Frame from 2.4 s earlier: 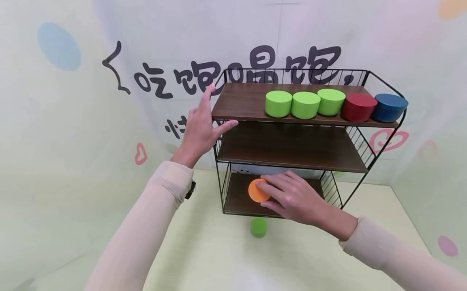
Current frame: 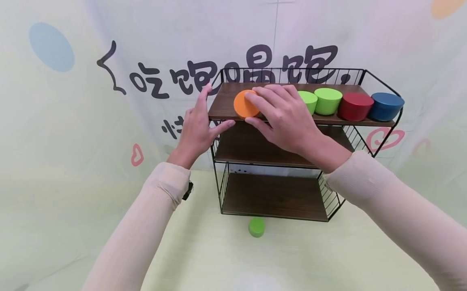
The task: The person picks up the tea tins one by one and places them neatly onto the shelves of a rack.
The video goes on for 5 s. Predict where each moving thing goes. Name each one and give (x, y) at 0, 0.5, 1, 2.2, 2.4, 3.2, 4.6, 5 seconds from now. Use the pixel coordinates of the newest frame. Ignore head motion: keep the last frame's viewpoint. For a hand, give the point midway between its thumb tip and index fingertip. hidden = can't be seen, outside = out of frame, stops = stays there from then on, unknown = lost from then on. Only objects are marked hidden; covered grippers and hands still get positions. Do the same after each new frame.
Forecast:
right hand: (240, 108) (241, 101) (243, 100) (261, 133) (261, 144) (257, 178) (256, 210) (255, 217)

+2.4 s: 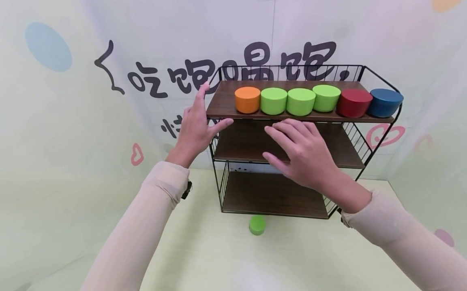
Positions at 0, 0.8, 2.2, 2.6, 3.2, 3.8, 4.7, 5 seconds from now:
right hand: (259, 142) (256, 177) (256, 208) (254, 215) (253, 221) stops

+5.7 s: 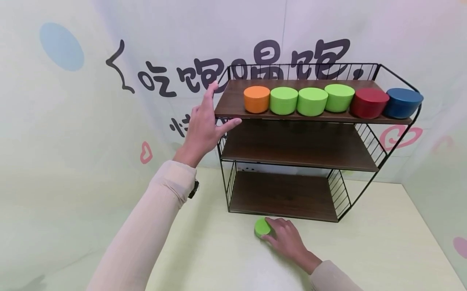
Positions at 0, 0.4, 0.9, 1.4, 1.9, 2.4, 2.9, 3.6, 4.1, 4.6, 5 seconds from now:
green round tea tin: (263, 228) (263, 225) (259, 221) (257, 216) (253, 202) (245, 180) (244, 158) (238, 128) (231, 104) (225, 95) (228, 96)
right hand: (257, 227) (257, 224) (254, 221) (251, 218) (247, 204) (240, 183) (238, 162) (233, 130) (226, 105) (218, 95) (222, 95)

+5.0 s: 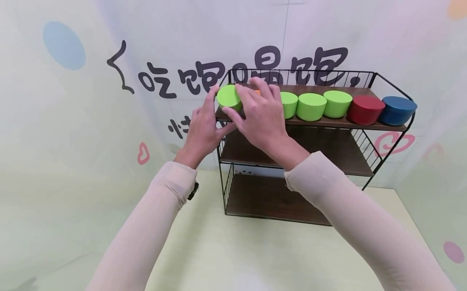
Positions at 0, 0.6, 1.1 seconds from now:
right hand: (224, 97) (227, 100) (241, 84)

